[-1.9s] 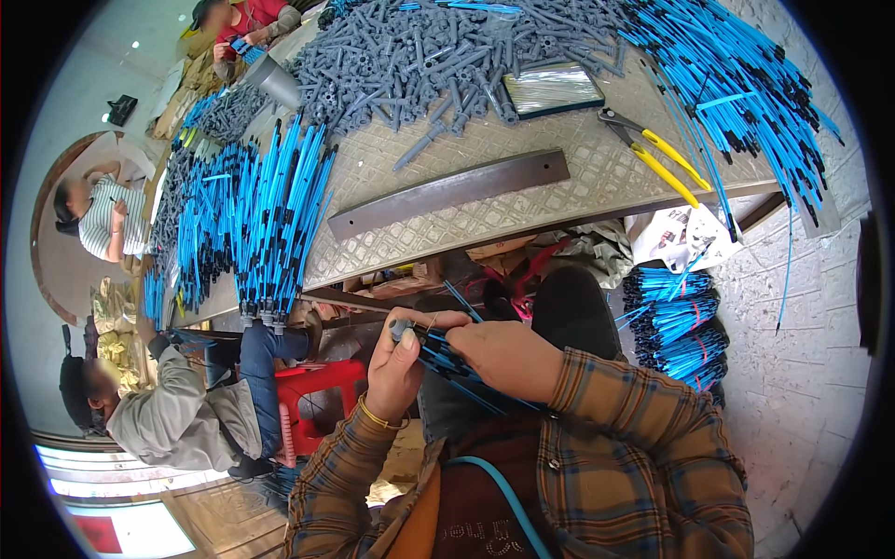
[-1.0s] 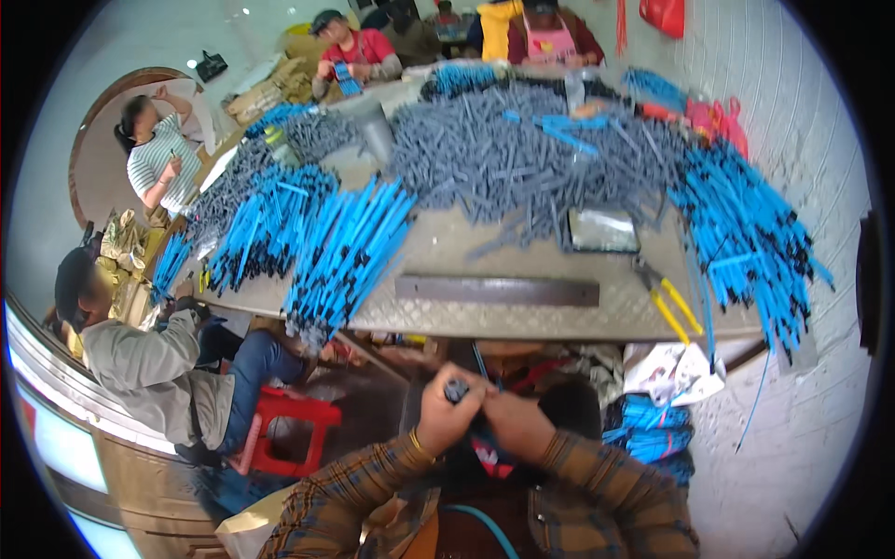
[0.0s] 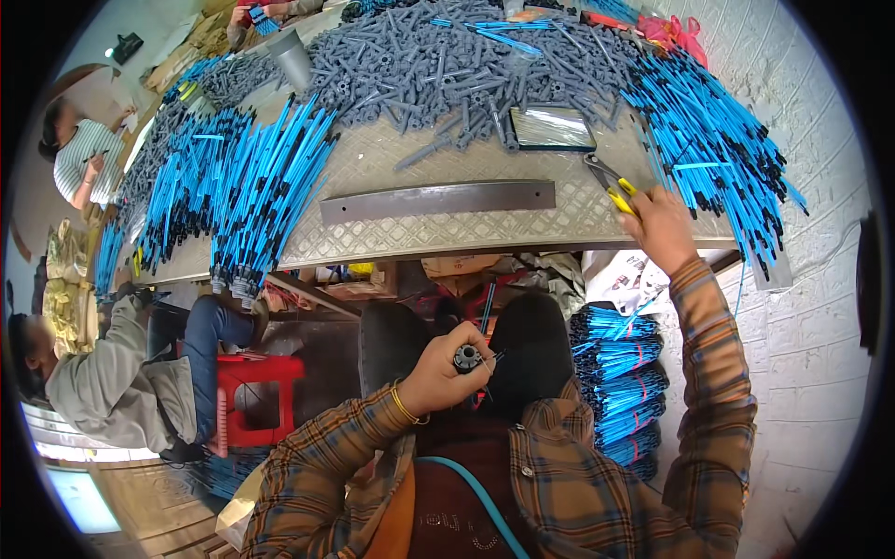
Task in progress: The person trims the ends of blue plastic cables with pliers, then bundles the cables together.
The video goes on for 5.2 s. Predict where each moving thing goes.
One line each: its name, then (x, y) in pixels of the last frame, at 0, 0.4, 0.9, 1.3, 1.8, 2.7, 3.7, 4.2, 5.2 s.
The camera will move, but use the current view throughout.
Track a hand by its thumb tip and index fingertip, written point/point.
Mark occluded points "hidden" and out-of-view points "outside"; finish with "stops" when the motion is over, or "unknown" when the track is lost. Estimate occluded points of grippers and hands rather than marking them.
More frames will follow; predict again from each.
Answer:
yellow-handled pliers: (615, 189) (527, 330) (489, 336) (531, 344) (531, 352) (531, 381) (532, 402) (539, 382) (523, 373)
bundle of blue cables with gray hub: (470, 359) (460, 367) (447, 359) (505, 369) (464, 360) (483, 371) (482, 376) (485, 368) (468, 359)
left hand: (490, 368)/(482, 359) (485, 377)/(474, 366) (474, 378)/(466, 355) (511, 390)/(509, 373) (485, 370)/(478, 354) (494, 383)/(491, 365) (504, 405)/(502, 370) (503, 399)/(507, 367) (492, 394)/(498, 361)
right hand: (627, 219)/(641, 207) (579, 333)/(576, 317) (561, 337)/(548, 325) (580, 315)/(575, 311) (575, 382)/(561, 364) (574, 393)/(555, 376) (574, 427)/(549, 408) (567, 408)/(551, 391) (564, 414)/(548, 370)

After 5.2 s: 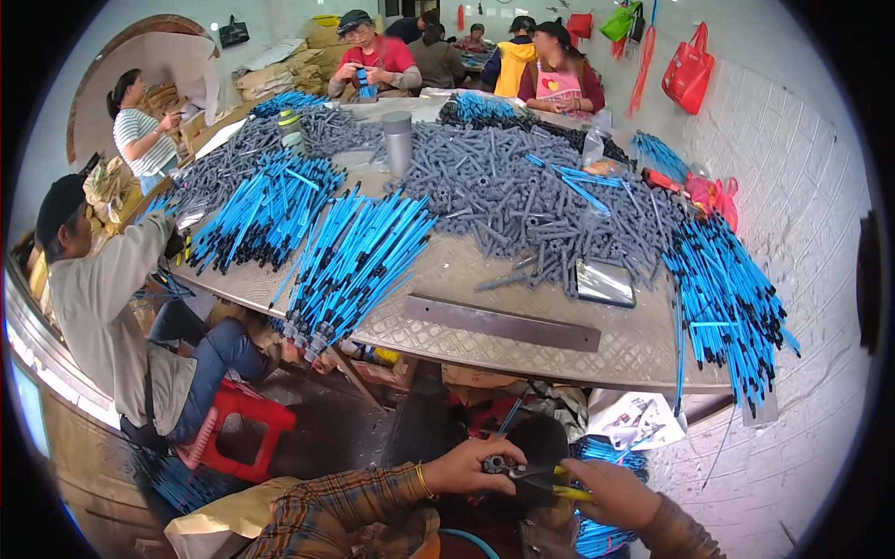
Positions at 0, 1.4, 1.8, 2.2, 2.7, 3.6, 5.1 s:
yellow-handled pliers: (548, 479) (526, 518) (532, 513) (530, 510) (531, 509) (530, 480) (512, 475)
bundle of blue cables with gray hub: (495, 464) (485, 486) (485, 488) (482, 487) (481, 486) (486, 466) (455, 464)
left hand: (510, 495)/(520, 470) (492, 525)/(517, 487) (497, 522)/(524, 488) (495, 519)/(520, 488) (498, 516)/(518, 490) (510, 483)/(518, 449) (477, 481)/(484, 448)
right hand: (565, 520)/(556, 485) (546, 530)/(531, 546) (557, 523)/(540, 539) (552, 526)/(540, 535) (553, 524)/(542, 534) (543, 504)/(558, 491) (530, 498)/(523, 480)

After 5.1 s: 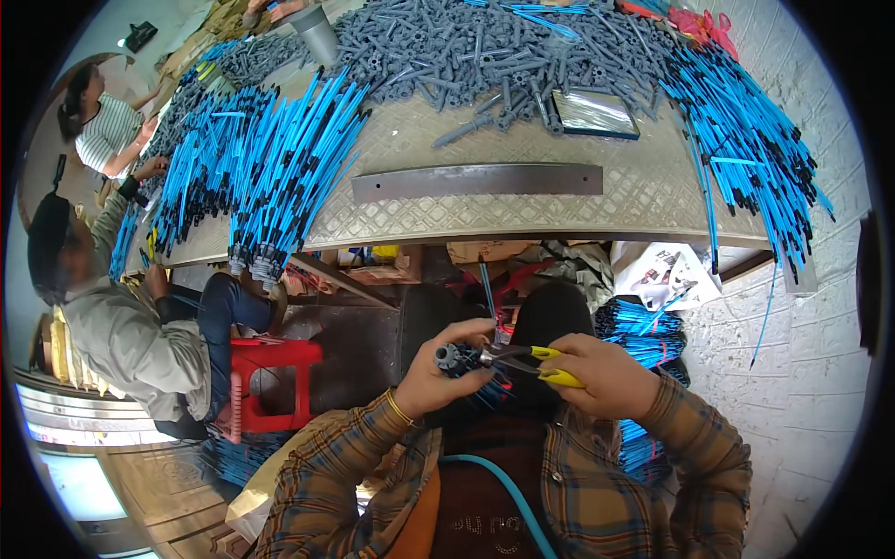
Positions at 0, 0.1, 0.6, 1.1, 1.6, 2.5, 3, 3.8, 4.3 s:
yellow-handled pliers: (531, 361) (525, 356) (532, 359) (528, 353) (551, 312) (561, 376) (548, 382) (555, 405) (572, 391)
bundle of blue cables with gray hub: (460, 359) (465, 359) (464, 358) (463, 354) (494, 295) (486, 365) (478, 357) (494, 369) (509, 351)
left hand: (491, 375)/(490, 333) (495, 379)/(498, 332) (495, 379)/(493, 340) (493, 375)/(490, 337) (517, 302)/(502, 275) (510, 388)/(526, 362) (508, 378)/(508, 353) (515, 403)/(525, 372) (533, 378)/(540, 347)
right hand: (557, 388)/(545, 365) (557, 389)/(541, 365) (575, 390)/(554, 360) (582, 375)/(558, 350) (588, 348)/(591, 333) (583, 403)/(563, 386) (564, 417)/(565, 399) (573, 410)/(541, 421) (593, 419)/(561, 394)

